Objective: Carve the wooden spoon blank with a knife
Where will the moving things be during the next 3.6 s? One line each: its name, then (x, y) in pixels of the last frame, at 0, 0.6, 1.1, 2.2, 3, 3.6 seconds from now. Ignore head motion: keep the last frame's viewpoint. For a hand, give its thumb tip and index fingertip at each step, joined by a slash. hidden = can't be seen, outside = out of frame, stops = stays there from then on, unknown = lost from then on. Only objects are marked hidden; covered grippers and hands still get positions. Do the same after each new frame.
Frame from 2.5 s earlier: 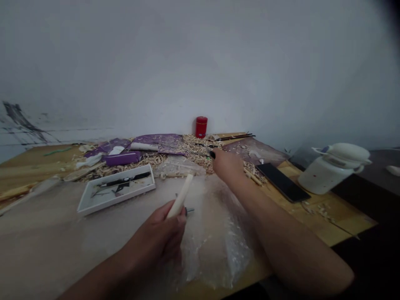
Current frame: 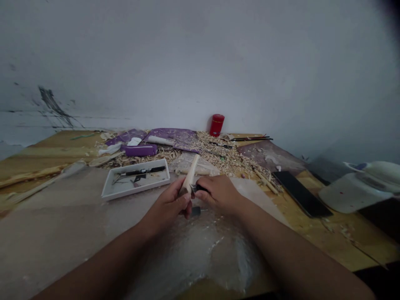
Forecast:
pale wooden spoon blank: (189, 177) (189, 179) (188, 179) (188, 180) (189, 182) (201, 197)
black-handled carving knife: (198, 188) (191, 195) (191, 193) (193, 191) (194, 189) (229, 149)
left hand: (192, 194)/(196, 184) (188, 187)/(191, 181) (188, 189)/(192, 184) (186, 188)/(183, 192) (191, 193)/(190, 196) (201, 207)/(202, 214)
right hand: (195, 194)/(198, 191) (187, 201)/(193, 195) (187, 198)/(193, 189) (187, 198)/(195, 193) (191, 193)/(196, 191) (226, 154)/(227, 161)

